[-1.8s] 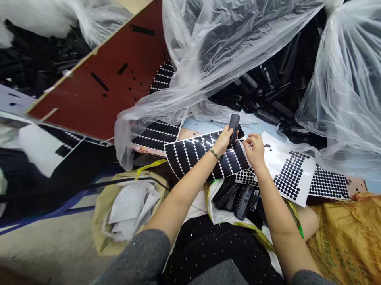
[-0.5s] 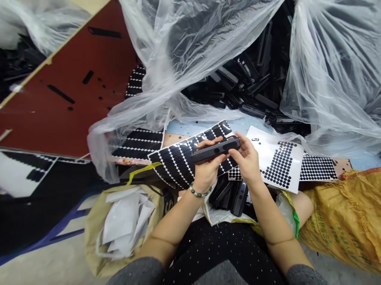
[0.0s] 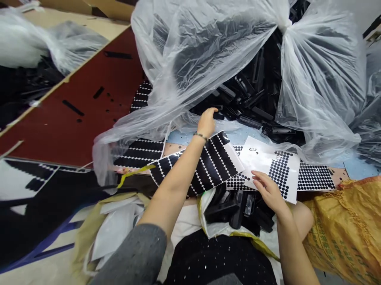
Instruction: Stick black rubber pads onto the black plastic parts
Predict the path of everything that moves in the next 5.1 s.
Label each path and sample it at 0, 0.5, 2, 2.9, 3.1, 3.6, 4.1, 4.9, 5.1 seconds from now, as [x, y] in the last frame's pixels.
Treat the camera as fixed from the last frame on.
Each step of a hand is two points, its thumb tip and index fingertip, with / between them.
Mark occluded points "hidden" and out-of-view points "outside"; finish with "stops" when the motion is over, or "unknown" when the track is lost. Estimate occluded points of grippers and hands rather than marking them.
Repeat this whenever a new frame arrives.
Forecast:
black plastic part: [215, 116] hidden [218, 140] [226, 156] [227, 158] [231, 161] [242, 173] hidden hidden
black plastic part: hidden hidden hidden hidden hidden hidden hidden [219, 111] [210, 146]
right hand: [253, 182]/[248, 175] [251, 180]/[250, 180] [226, 144]/[226, 145] [232, 151]/[234, 154] [233, 153]/[233, 151] [237, 156]/[238, 148] [245, 161]/[242, 156] [242, 150]/[241, 133] [258, 166]/[255, 166]

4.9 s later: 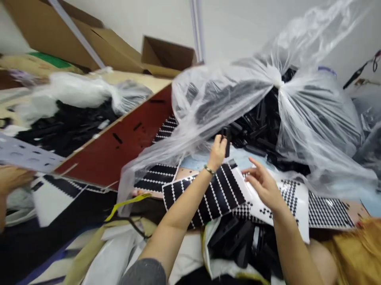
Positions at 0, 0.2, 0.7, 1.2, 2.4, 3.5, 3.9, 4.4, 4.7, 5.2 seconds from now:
black plastic part: [226, 141] [218, 172] [228, 203] [234, 201] [219, 158] [225, 172] [227, 186] [230, 187] [231, 184] [234, 187]
left hand: [226, 140]/[229, 140] [217, 165]/[219, 167] [228, 200]/[230, 198] [234, 201]/[236, 198] [220, 158]/[221, 157] [223, 168]/[226, 169] [227, 183]/[230, 182] [231, 185]/[233, 184] [235, 190]/[235, 185] [235, 195]/[233, 183]
right hand: [246, 176]/[245, 160] [263, 193]/[260, 193] [257, 211]/[255, 211] [243, 202]/[245, 204] [235, 172]/[235, 170] [242, 170]/[244, 172] [234, 177]/[238, 180] [237, 178]/[240, 182] [238, 179]/[238, 179] [241, 182]/[243, 175]

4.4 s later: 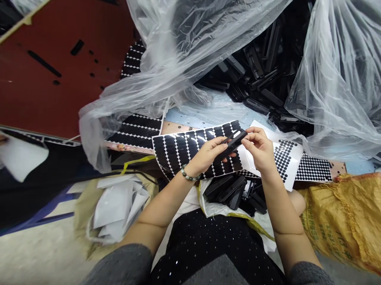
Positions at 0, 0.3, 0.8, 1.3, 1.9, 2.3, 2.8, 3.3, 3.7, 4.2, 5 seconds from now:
black plastic part: [230, 146] [231, 143] [234, 146] [233, 145] [234, 156] [252, 190] hidden hidden hidden hidden hidden
black plastic part: hidden hidden hidden hidden hidden hidden [221, 92] [229, 111] [232, 116] [227, 123] [227, 151]
black oblong rubber pad: hidden hidden hidden hidden hidden hidden hidden [238, 124] [239, 128] [253, 116] hidden
left hand: [231, 145]/[233, 143] [235, 150]/[235, 144] [235, 154]/[233, 142] [235, 148]/[233, 144] [240, 149]/[237, 149] [236, 121]/[239, 123] [222, 95]/[226, 88] [233, 117]/[228, 116] [234, 126]/[234, 110] [229, 128]/[226, 115] [229, 149]/[233, 144]
right hand: [240, 137]/[241, 142] [240, 138]/[240, 138] [244, 142]/[245, 134] [241, 147]/[241, 149] [247, 141]/[248, 130] [253, 157]/[247, 155] [256, 149]/[254, 147] [234, 133]/[233, 136] [240, 122]/[251, 113] [240, 127]/[250, 119] [236, 145]/[238, 148]

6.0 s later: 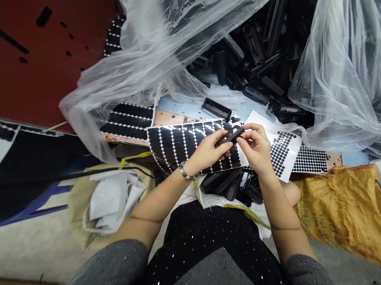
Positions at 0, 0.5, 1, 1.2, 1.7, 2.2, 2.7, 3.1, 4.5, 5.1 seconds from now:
black plastic part: [229, 139] [230, 141] [232, 153] [229, 154] [237, 152] [239, 151] hidden hidden hidden hidden
black plastic part: [217, 109] [217, 109] [217, 109] [217, 109] [217, 109] [217, 109] [218, 111] [218, 111] [219, 125] [223, 133]
left hand: [232, 144]/[232, 138] [235, 147]/[229, 142] [238, 152]/[233, 146] [235, 149]/[231, 146] [237, 155]/[237, 146] [240, 155]/[239, 146] [223, 124]/[225, 120] [221, 116]/[216, 116] [220, 124]/[218, 123] [221, 131]/[225, 128]
right hand: [237, 137]/[237, 141] [232, 141]/[246, 120] [265, 140]/[254, 139] [265, 155]/[265, 157] [258, 152]/[261, 153] [240, 154]/[243, 156] [259, 159]/[253, 157] [256, 162]/[255, 161] [233, 124]/[233, 125] [245, 128]/[246, 134]

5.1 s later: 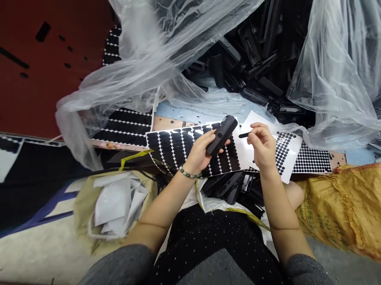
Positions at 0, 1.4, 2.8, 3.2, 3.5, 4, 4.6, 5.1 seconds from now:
black plastic part: [221, 136] [235, 175] hidden hidden hidden hidden hidden hidden
black plastic part: hidden hidden [244, 85] [258, 133] [215, 154] [223, 164] [224, 164] [228, 161]
black oblong rubber pad: hidden hidden hidden [251, 124] [240, 133] hidden hidden hidden
left hand: [219, 134]/[223, 131] [226, 145]/[226, 133] [233, 87]/[239, 80] [240, 146]/[239, 126] [217, 138]/[227, 138] [224, 163]/[231, 153] [226, 164]/[232, 153] [233, 167]/[234, 152]
right hand: [243, 131]/[244, 137] [245, 142]/[242, 137] unknown

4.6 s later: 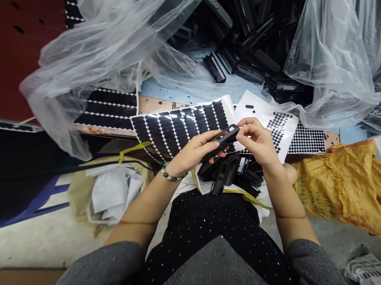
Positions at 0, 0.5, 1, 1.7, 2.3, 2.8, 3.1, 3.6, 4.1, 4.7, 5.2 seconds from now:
black plastic part: [220, 143] [224, 140] [230, 144] [226, 143] [230, 136] [233, 137] [248, 149] hidden hidden hidden hidden
black plastic part: [214, 68] [214, 68] [214, 68] [214, 68] [214, 68] [214, 68] [214, 68] [214, 68] [218, 84] [229, 132] [232, 131]
left hand: [222, 142]/[228, 133] [229, 146]/[230, 132] [231, 150]/[232, 138] [230, 144]/[228, 136] [233, 146]/[233, 129] [237, 145]/[234, 129] [230, 155]/[231, 144] [222, 86]/[225, 79] [221, 73]/[223, 73] [232, 130]/[232, 126] [234, 128]/[236, 128]
right hand: [233, 136]/[236, 140] [236, 133]/[235, 132] [239, 135]/[236, 127] [250, 142]/[249, 142] [235, 139]/[236, 141] [246, 131]/[244, 130] [252, 142]/[248, 135] [269, 143]/[266, 151] [248, 146]/[248, 147] [232, 134]/[234, 136] [246, 121]/[241, 120]

